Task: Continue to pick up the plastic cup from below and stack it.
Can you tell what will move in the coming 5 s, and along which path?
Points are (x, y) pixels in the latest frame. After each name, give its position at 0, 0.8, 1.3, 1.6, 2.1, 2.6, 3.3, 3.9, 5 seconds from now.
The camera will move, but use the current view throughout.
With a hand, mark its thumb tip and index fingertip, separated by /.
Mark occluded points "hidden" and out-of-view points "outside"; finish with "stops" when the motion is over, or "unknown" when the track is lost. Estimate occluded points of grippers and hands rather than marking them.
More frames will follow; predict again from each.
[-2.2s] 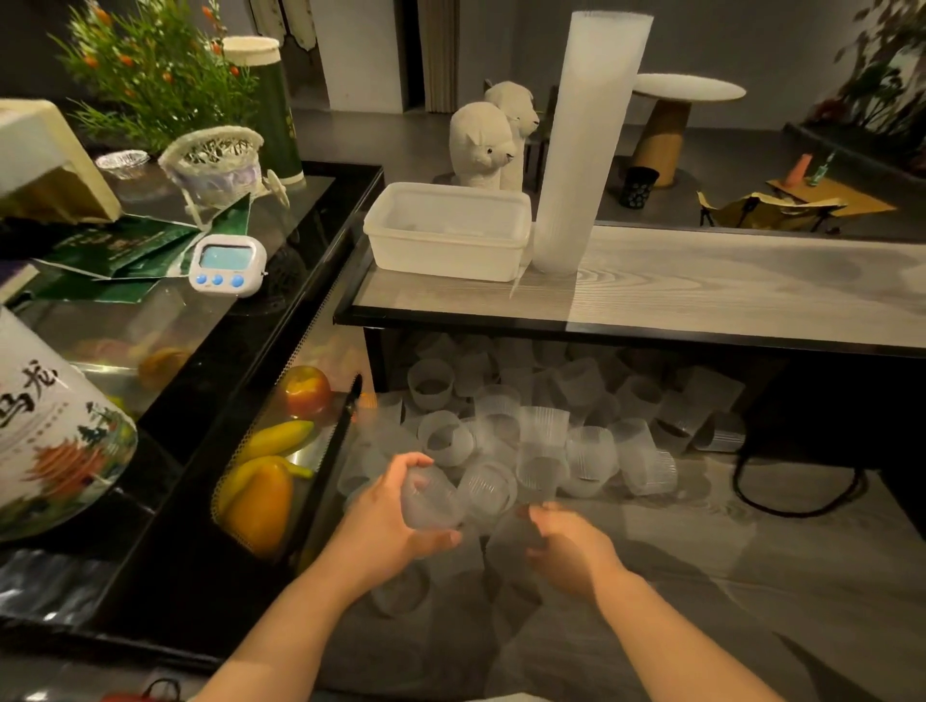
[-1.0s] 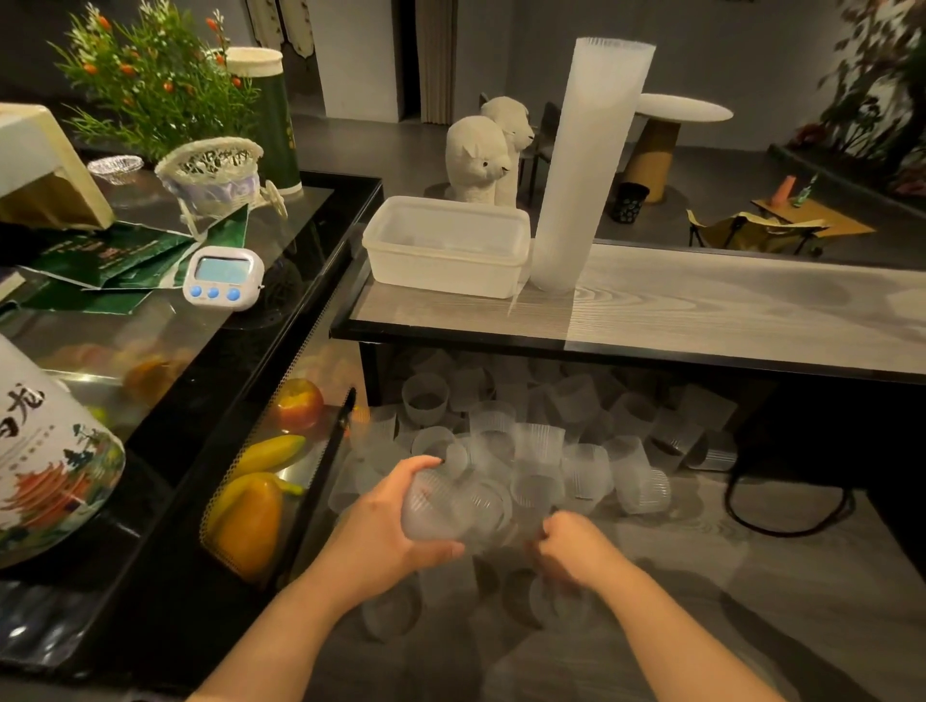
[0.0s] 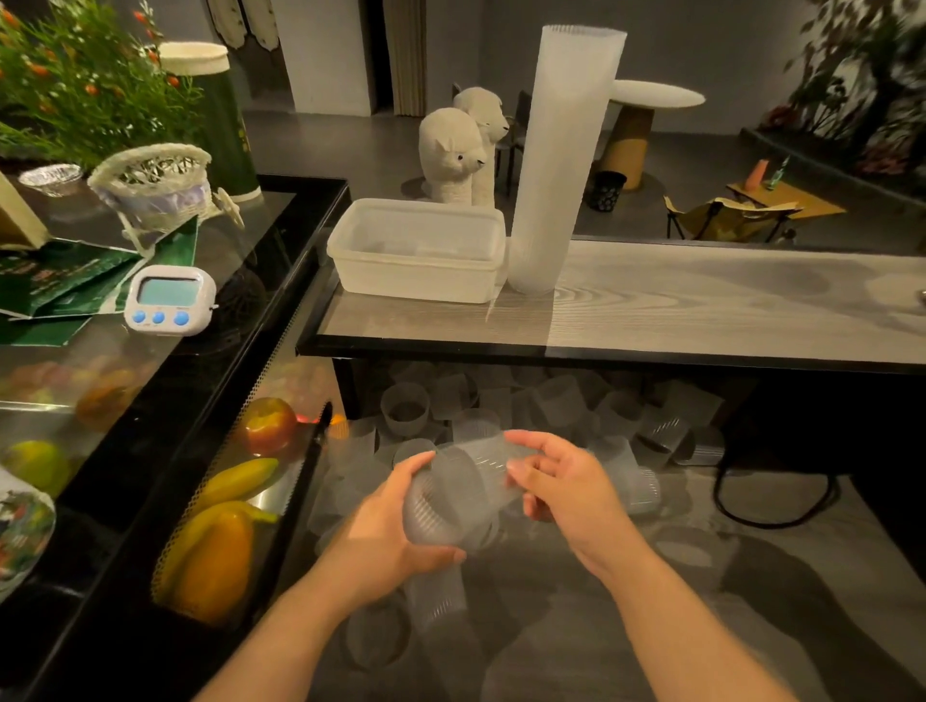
stack of ribbed plastic cups: (434, 510) (424, 497) (408, 482) (398, 502) (393, 520) (393, 511) (398, 510) (364, 504) (378, 553)
clear ribbed plastic cup: (479, 476) (460, 458) hidden hidden hidden hidden hidden hidden hidden
clear ribbed plastic cup: (479, 530) (479, 530) (479, 530) (458, 521) (455, 467) (423, 476) (401, 481) hidden hidden
clear ribbed plastic cup: hidden hidden hidden hidden (447, 535) (447, 535) (447, 535) (440, 536) (403, 509)
left hand: (468, 556)/(437, 446) (464, 541)/(426, 425) (439, 525)/(407, 440) (427, 541)/(390, 452) (423, 568)/(392, 464) (433, 552)/(388, 450) (438, 551)/(399, 460) (397, 540)/(348, 458) (409, 606)/(370, 481)
right hand: (508, 465)/(502, 435) (471, 449)/(454, 462) (474, 456)/(473, 462) (461, 549)/(457, 489) (465, 474)/(473, 456) (415, 508)/(451, 417) (415, 473)/(427, 477) (424, 532)/(428, 493) (438, 494)/(427, 494)

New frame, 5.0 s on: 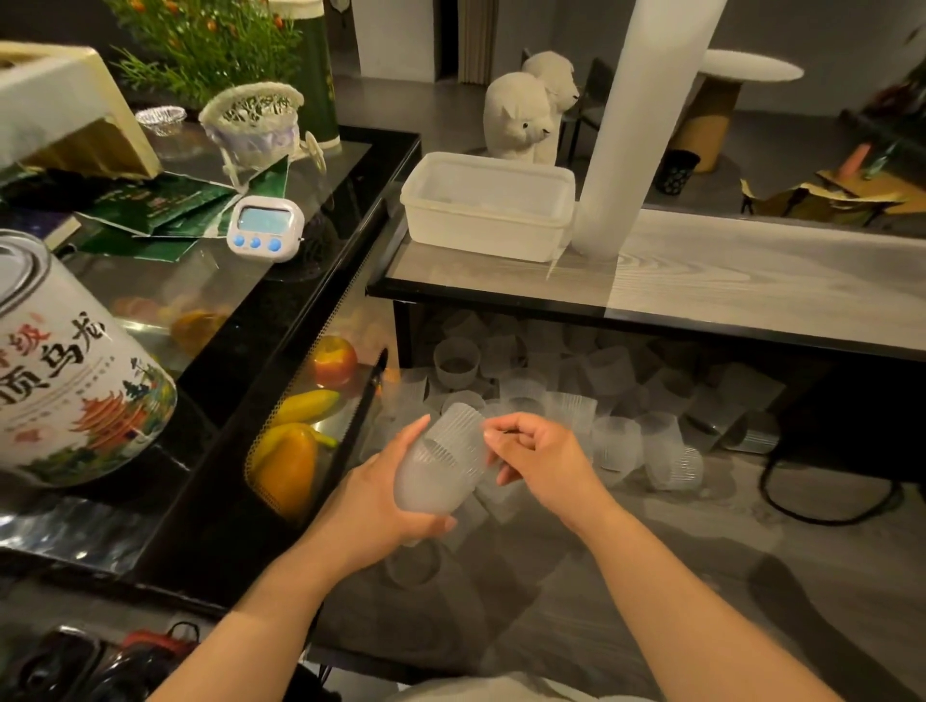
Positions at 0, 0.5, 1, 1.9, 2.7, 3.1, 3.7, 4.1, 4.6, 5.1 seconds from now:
stack of ribbed plastic cups: (431, 475) (387, 462) (370, 501) (423, 500) (400, 490) (395, 501) (472, 484) (496, 468) (473, 462) (371, 475)
clear ribbed plastic cup: (414, 562) (414, 562) (419, 568) (450, 456) hidden hidden hidden hidden hidden hidden
clear ribbed plastic cup: (463, 522) (463, 522) (463, 522) (463, 522) (463, 522) (457, 525) (513, 430) (511, 446) hidden hidden
left hand: (456, 524)/(428, 412) (414, 499)/(373, 414) (397, 547)/(363, 448) (450, 552)/(407, 432) (431, 524)/(371, 436) (429, 538)/(364, 463) (503, 526)/(449, 440) (532, 501)/(463, 411) (505, 495)/(425, 425) (411, 504)/(316, 445)
right hand: (489, 431)/(479, 430) (442, 459)/(419, 442) (437, 579)/(445, 571) (477, 455)/(474, 475) (447, 470)/(435, 456) (462, 523)/(439, 499) (526, 422)/(518, 409) (532, 451)/(501, 441) (525, 434)/(502, 414) (408, 511)/(388, 497)

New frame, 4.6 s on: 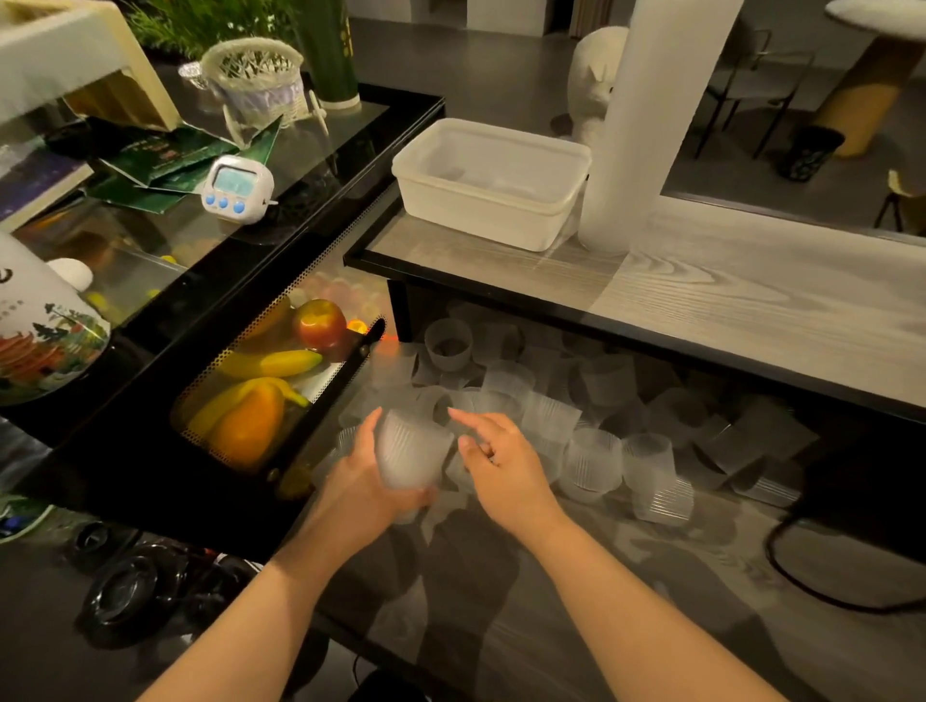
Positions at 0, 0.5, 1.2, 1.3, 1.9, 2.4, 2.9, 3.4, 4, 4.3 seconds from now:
stack of ribbed plastic cups: (412, 450) (307, 442) (312, 457) (319, 460) (359, 463) (376, 458) (372, 464) (389, 477) (445, 470) (466, 483)
clear ribbed plastic cup: hidden (356, 473) (368, 496) (378, 489) (406, 420) (385, 441) hidden hidden hidden hidden
clear ribbed plastic cup: (442, 409) (442, 409) (442, 409) (442, 409) (442, 409) (442, 409) (442, 409) (458, 406) (467, 408) (494, 432)
left hand: (436, 490)/(375, 404) (337, 478)/(263, 404) (332, 493)/(283, 414) (338, 498)/(294, 417) (370, 515)/(352, 412) (398, 503)/(362, 407) (392, 508)/(350, 419) (410, 520)/(373, 432) (468, 521)/(433, 422) (482, 533)/(458, 434)
right hand: (463, 434)/(446, 408) (350, 482)/(339, 464) (386, 482)/(377, 471) (395, 477)/(391, 468) (442, 411)/(430, 401) (423, 457)/(395, 435) (443, 436)/(432, 413) (478, 402)/(476, 376) (483, 420)/(468, 401) (512, 429)/(503, 407)

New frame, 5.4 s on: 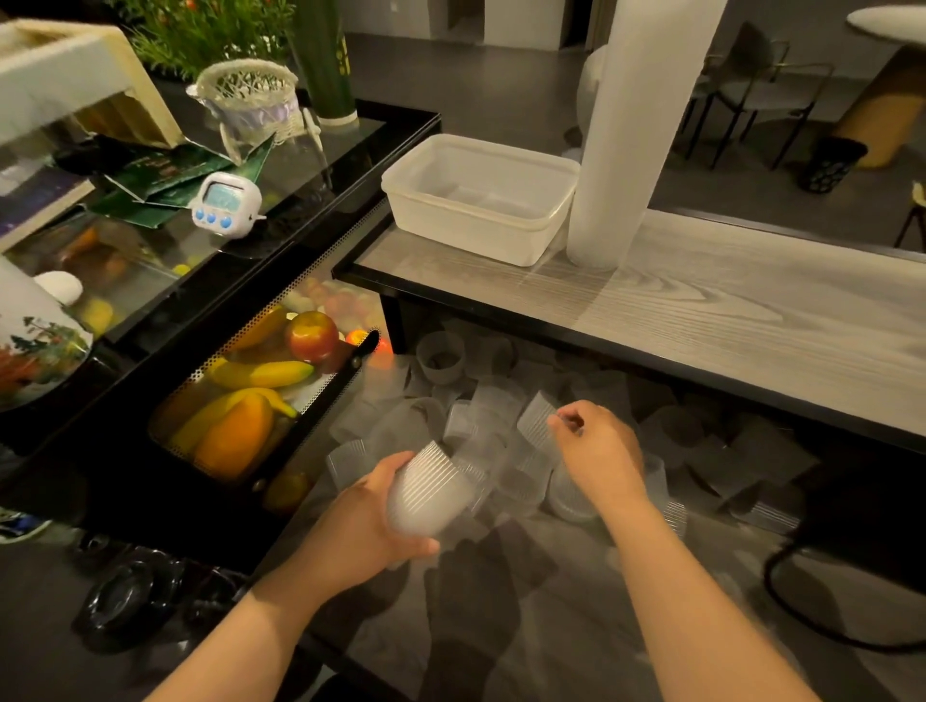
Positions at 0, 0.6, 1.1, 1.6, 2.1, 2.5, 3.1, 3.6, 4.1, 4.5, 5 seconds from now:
stack of ribbed plastic cups: (430, 492) (483, 476) (501, 466) (491, 472) (495, 487) (505, 496) (544, 495) (541, 483) (546, 490) stops
clear ribbed plastic cup: (543, 423) (521, 435) hidden hidden hidden hidden hidden hidden hidden hidden hidden
clear ribbed plastic cup: (573, 494) (573, 494) (573, 494) (581, 477) (599, 488) (581, 491) hidden hidden hidden hidden hidden
clear ribbed plastic cup: (651, 479) (651, 479) (651, 479) (651, 479) (651, 479) (651, 479) (651, 479) (625, 486) (622, 483) (640, 485) (607, 457)
left hand: (440, 541)/(414, 444) (490, 537)/(475, 431) (503, 522)/(483, 420) (493, 527)/(475, 428) (487, 545)/(488, 439) (496, 563)/(507, 448) (532, 549)/(543, 443) (533, 540)/(528, 439) (536, 548)/(533, 443) (533, 550)/(527, 442) (543, 558)/(535, 445)
right hand: (557, 412)/(557, 416) (552, 449)/(544, 420) (581, 467)/(585, 418) (568, 482)/(588, 460) (588, 500)/(622, 443) (577, 465)/(560, 444) (588, 435)/(553, 414) (619, 493)/(641, 458) (619, 495)/(638, 457) (634, 493)/(665, 453) (621, 471)/(626, 453)

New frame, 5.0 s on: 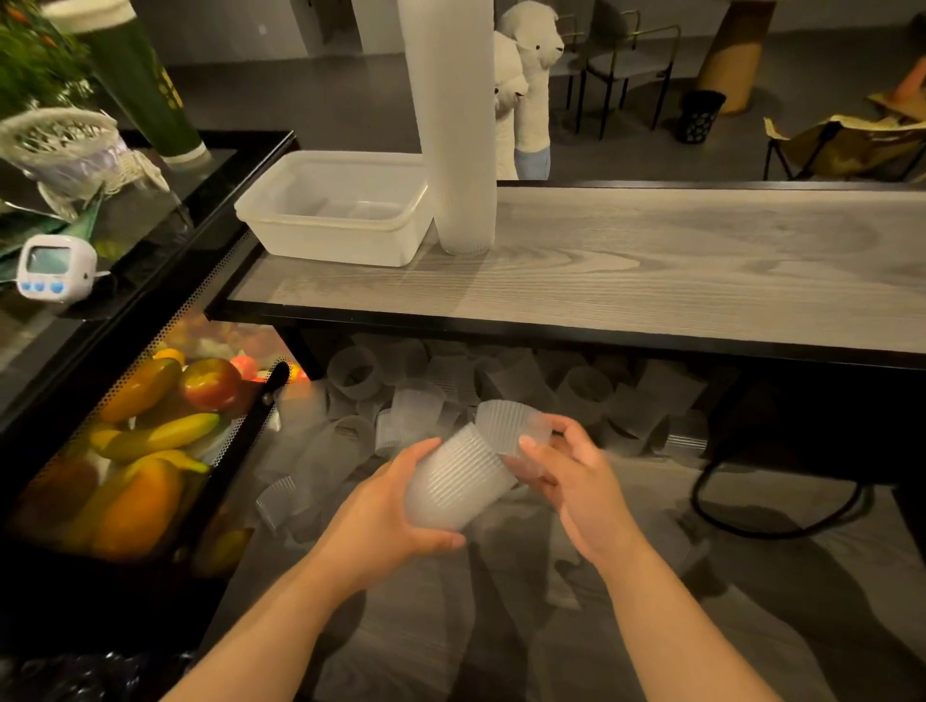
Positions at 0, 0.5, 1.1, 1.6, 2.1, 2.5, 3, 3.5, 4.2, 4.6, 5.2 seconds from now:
stack of ribbed plastic cups: (457, 481) (462, 482) (555, 495) (609, 488) (618, 493) (607, 491) (580, 492) (549, 527) (438, 488) (434, 480) (426, 487)
clear ribbed plastic cup: (512, 430) (503, 436) (606, 459) hidden hidden hidden hidden hidden hidden hidden hidden
clear ribbed plastic cup: (668, 543) (668, 543) (668, 543) (668, 543) (921, 699) (892, 568) (833, 546) hidden hidden hidden hidden
clear ribbed plastic cup: hidden hidden hidden hidden hidden hidden hidden hidden (508, 468) (516, 469) (525, 457)
left hand: (466, 543)/(440, 437) (470, 541)/(440, 439) (559, 553)/(536, 453) (609, 549)/(592, 447) (617, 553)/(602, 449) (601, 551)/(594, 448) (571, 556)/(576, 455) (535, 592)/(546, 475) (448, 537)/(408, 444) (434, 539)/(414, 437) (420, 543)/(409, 437)
right hand: (520, 440)/(527, 422) (512, 444)/(516, 431) (615, 465)/(627, 485) (680, 500)/(655, 490) (817, 664)/(878, 637) (776, 542)/(863, 524) (698, 459)/(683, 438) (581, 454)/(554, 442) (506, 497)/(503, 477) (522, 490)/(520, 476) (538, 461)/(530, 461)

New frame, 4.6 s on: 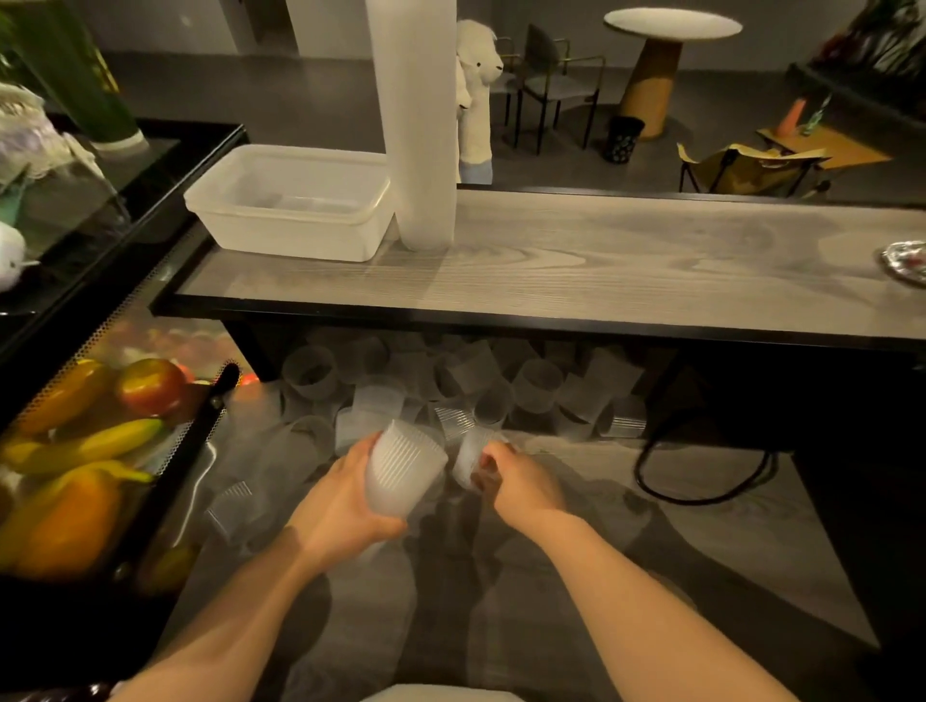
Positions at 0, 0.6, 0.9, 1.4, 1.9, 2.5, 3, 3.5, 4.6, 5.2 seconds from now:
stack of ribbed plastic cups: (404, 469) (397, 475) (361, 497) (345, 509) (355, 497) (339, 496) (333, 511) (374, 504) (372, 475) (366, 473)
clear ribbed plastic cup: (479, 457) (488, 444) (479, 479) (472, 464) (423, 420) hidden hidden hidden hidden hidden
clear ribbed plastic cup: hidden hidden hidden hidden hidden hidden (422, 465) (436, 440) hidden hidden
clear ribbed plastic cup: hidden hidden hidden hidden hidden hidden hidden (462, 486) (465, 462) (461, 425)
left hand: (406, 525)/(382, 428) (393, 530)/(377, 428) (363, 555)/(338, 448) (351, 579)/(324, 465) (358, 557)/(332, 450) (347, 549)/(304, 457) (338, 570)/(296, 474) (378, 574)/(353, 461) (376, 534)/(343, 440) (371, 530)/(339, 437)
right hand: (486, 475)/(484, 463) (502, 444)/(495, 445) (482, 493)/(479, 489) (487, 493)/(476, 482) (442, 417)/(442, 422) (394, 449)/(379, 411) (432, 453)/(420, 429) (443, 440)/(430, 421) (471, 479)/(465, 480) (458, 431)/(468, 443)

